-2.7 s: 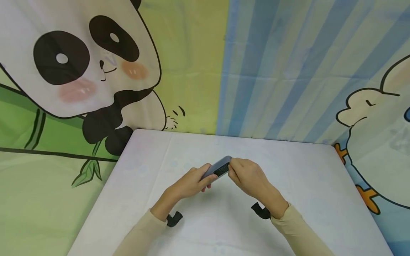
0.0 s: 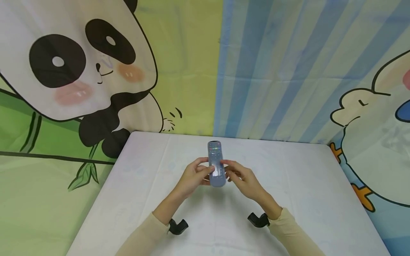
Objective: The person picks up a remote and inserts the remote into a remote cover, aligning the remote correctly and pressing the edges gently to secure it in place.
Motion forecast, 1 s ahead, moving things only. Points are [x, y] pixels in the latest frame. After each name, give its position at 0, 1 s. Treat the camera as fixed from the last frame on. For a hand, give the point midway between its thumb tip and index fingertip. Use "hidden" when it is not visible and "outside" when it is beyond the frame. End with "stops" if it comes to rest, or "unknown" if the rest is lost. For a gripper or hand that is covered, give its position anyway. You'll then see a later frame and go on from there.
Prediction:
right hand: [223, 168] [224, 158]

